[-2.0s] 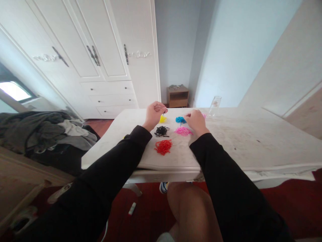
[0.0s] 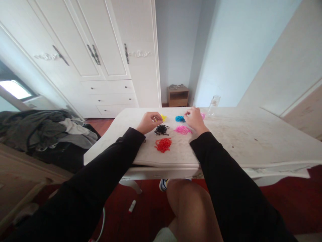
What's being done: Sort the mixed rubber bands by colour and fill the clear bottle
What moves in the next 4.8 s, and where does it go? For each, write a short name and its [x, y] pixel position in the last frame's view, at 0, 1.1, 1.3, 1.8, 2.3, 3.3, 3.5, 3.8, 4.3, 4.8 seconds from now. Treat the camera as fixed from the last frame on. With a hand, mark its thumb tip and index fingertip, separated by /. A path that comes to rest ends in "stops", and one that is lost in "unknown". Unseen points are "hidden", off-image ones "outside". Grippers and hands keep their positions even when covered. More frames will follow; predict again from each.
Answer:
red rubber band: hidden hidden hidden [134, 133] [133, 133] [136, 132] [140, 129] [154, 126] [172, 122] [174, 118]
left hand: [163, 122]/[162, 122] [163, 125]/[161, 124] [164, 137]/[163, 135] [132, 128]/[133, 124] [134, 133]/[134, 133] [134, 133]/[135, 132] [138, 130]/[138, 128] [156, 126]/[152, 123] [175, 123]/[169, 119] [183, 122]/[181, 121]
right hand: [186, 115]/[184, 117] [186, 116]/[184, 118] [185, 116]/[184, 118] [186, 116]/[184, 119] [186, 116]/[185, 119] [186, 117]/[184, 119] [185, 116]/[184, 118] [175, 120]/[176, 121] [173, 122]/[174, 122] [185, 110]/[185, 112]

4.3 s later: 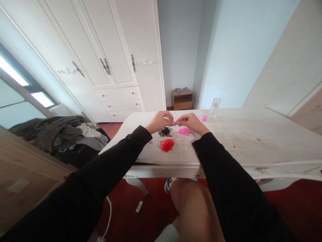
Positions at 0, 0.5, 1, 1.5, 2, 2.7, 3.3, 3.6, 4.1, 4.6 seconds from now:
red rubber band: [175, 124] [176, 120] [178, 117] hidden hidden hidden hidden hidden hidden hidden
yellow rubber band: [133, 139] [133, 139] [133, 139] [133, 139] [133, 139] [133, 139] [133, 139] [135, 139] [141, 140] [161, 120]
left hand: [177, 125]/[172, 121] [185, 124]/[183, 123] [177, 119]/[177, 119] [160, 132]/[161, 134] [153, 140]/[152, 141] [150, 133]/[151, 132] [135, 137]/[134, 137] [136, 140]/[135, 139] [142, 140]/[141, 140] [162, 119]/[162, 120]
right hand: [175, 124]/[176, 124] [187, 112]/[187, 114] [178, 118]/[179, 118] [179, 115]/[181, 118] [179, 115]/[181, 119] [179, 118]/[181, 120] [179, 119]/[182, 121] [179, 119]/[182, 121] [179, 118]/[182, 121] [183, 114]/[186, 120]

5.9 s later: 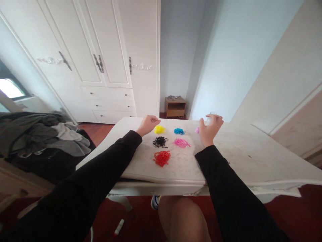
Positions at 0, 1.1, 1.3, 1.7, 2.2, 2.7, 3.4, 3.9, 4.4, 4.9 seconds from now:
clear bottle: [210, 122] [166, 117] [164, 120] [164, 123] [165, 125] [166, 126] [165, 126] [164, 125] [163, 119] [163, 119]
bunch of blue rubber bands: [179, 132] [179, 132] [179, 132] [179, 130] [178, 126] [175, 125] [171, 125] [170, 124] [167, 115] [162, 128]
left hand: [160, 121]/[159, 124] [168, 123]/[166, 115] [165, 123]/[165, 117] [164, 126]/[165, 120] [165, 128]/[166, 123] [166, 130]/[168, 124] [167, 129]/[168, 123] [167, 128]/[168, 122] [167, 124]/[164, 116] [166, 122]/[161, 114]
right hand: [203, 120]/[205, 118] [167, 122]/[171, 110] [175, 129]/[175, 121] [178, 132]/[175, 131] [177, 126]/[176, 126] [172, 125]/[174, 125] [171, 123]/[174, 125] [172, 122]/[175, 123] [181, 119]/[180, 117] [184, 128]/[182, 126]

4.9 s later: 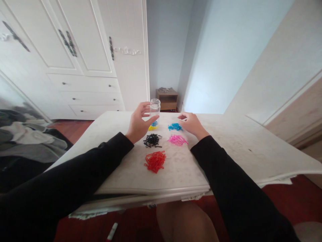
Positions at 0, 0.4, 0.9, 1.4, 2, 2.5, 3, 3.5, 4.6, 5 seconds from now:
clear bottle: [154, 113] [154, 113] [155, 118] [157, 120] [158, 121] [158, 121] [158, 121] [159, 119] [153, 113] [154, 113]
bunch of blue rubber bands: [175, 126] [174, 126] [175, 121] [171, 118] [167, 120] [164, 119] [164, 119] [162, 119] hidden hidden
left hand: [159, 117]/[152, 106] [159, 119]/[155, 108] [157, 122]/[159, 113] [159, 126]/[161, 118] [160, 126]/[163, 117] [160, 125]/[162, 116] [161, 125]/[163, 116] [161, 124]/[162, 114] [157, 116]/[152, 107] [157, 116]/[153, 107]
right hand: [180, 122]/[177, 120] [179, 129]/[174, 125] [178, 122]/[176, 121] [172, 120]/[171, 119] [166, 119]/[167, 120] [165, 117]/[168, 117] [168, 118]/[171, 115] [171, 115]/[172, 110] [178, 134]/[177, 134] [174, 123]/[174, 124]

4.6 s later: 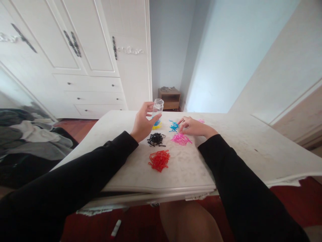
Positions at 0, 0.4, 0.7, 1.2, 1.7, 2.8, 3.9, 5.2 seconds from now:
clear bottle: [157, 112] [157, 112] [158, 113] [157, 111] [160, 119] [157, 112] [156, 111] [158, 117]
bunch of blue rubber bands: [156, 122] [157, 124] [157, 124] [150, 118] hidden [157, 122] [156, 121] [151, 120]
bunch of blue rubber bands: [174, 126] [174, 126] [174, 125] [172, 126] [172, 117] [159, 104] hidden hidden
left hand: [160, 115]/[155, 106] [161, 115]/[156, 106] [161, 115]/[157, 106] [161, 116]/[159, 107] [161, 124]/[163, 116] [159, 114]/[157, 106] [159, 113]/[154, 105] [162, 122]/[162, 114]
right hand: [181, 133]/[181, 134] [178, 122]/[177, 123] [173, 127]/[174, 121] [175, 127]/[173, 126] [171, 119]/[174, 118] [182, 115]/[178, 114] [175, 123]/[174, 124] [167, 112]/[168, 112]

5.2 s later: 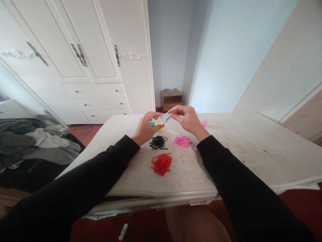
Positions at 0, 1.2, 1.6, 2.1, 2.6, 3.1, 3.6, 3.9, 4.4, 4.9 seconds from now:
clear bottle: [160, 120] [161, 120] [165, 127] [166, 129] [166, 128] [166, 127] [166, 125] [165, 124] [161, 116] [162, 117]
bunch of blue rubber bands: [152, 124] [153, 123] [157, 128] [159, 130] [158, 128] [159, 128] [158, 128] [158, 128] [162, 127] [161, 127]
bunch of pink rubber bands: [183, 141] [185, 133] [183, 127] [178, 128] [175, 127] [175, 125] [173, 123] [172, 123] [162, 122] [161, 122]
left hand: [163, 125]/[163, 116] [164, 125]/[164, 116] [167, 132]/[169, 123] [169, 134]/[172, 125] [169, 132]/[170, 123] [170, 132]/[171, 122] [170, 130]/[170, 121] [171, 129]/[171, 120] [162, 118]/[160, 110] [163, 120]/[159, 111]
right hand: [169, 115]/[169, 115] [186, 132]/[185, 132] [181, 127]/[184, 126] [176, 128]/[179, 129] [177, 128]/[179, 133] [178, 125]/[179, 126] [182, 123]/[177, 124] [181, 122]/[176, 122] [186, 122]/[183, 121] [180, 140]/[178, 138]

